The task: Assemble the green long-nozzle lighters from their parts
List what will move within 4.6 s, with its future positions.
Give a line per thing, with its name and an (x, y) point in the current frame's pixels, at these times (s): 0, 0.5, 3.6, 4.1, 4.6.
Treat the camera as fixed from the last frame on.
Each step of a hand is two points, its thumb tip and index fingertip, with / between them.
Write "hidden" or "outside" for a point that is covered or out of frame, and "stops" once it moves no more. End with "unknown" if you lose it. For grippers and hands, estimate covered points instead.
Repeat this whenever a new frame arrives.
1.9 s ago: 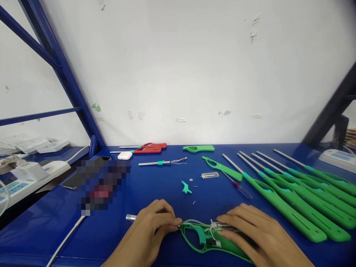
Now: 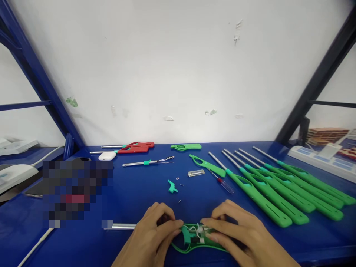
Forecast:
green lighter cover half: (209, 165) (209, 165) (204, 163) (209, 157) (195, 233)
right hand: (209, 233)/(200, 229) (210, 237)/(199, 229) (206, 168)/(204, 163) (209, 162)/(209, 157) (204, 245)/(204, 235)

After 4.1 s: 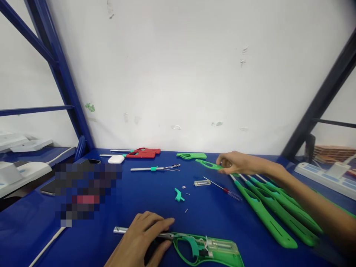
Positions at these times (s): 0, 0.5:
green lighter cover half: (216, 167) (204, 243)
left hand: (164, 236)/(176, 217) (162, 236)/(171, 209)
right hand: (215, 172)/(215, 167) (212, 258)/(211, 246)

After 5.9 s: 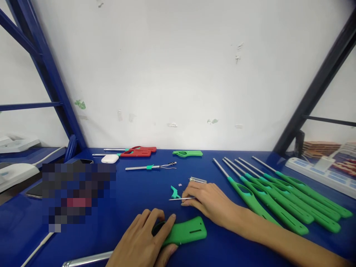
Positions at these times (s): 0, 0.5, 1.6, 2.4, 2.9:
red-handled screwdriver: (196, 198) (207, 206) (209, 214) (226, 204) (230, 209)
right hand: (182, 203)/(183, 204) (197, 204)/(199, 213) (199, 217)/(216, 229) (214, 205)/(220, 210) (216, 212)/(223, 222)

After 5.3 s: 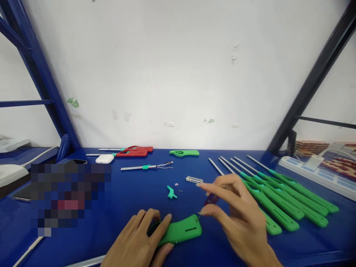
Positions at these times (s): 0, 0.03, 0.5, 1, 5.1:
green long-nozzle lighter: (162, 234) (163, 234) (162, 234) (162, 235) (236, 200)
red-handled screwdriver: (209, 202) (208, 202) (208, 198) (204, 201) (222, 208)
green lighter housing half: (184, 154) (184, 154) (184, 154) (184, 154) (181, 243)
green lighter cover half: (185, 152) (185, 152) (185, 152) (185, 152) (183, 234)
right hand: (204, 200)/(199, 186) (205, 199)/(197, 184) (206, 196)/(200, 183) (210, 196)/(194, 180) (187, 241)/(186, 230)

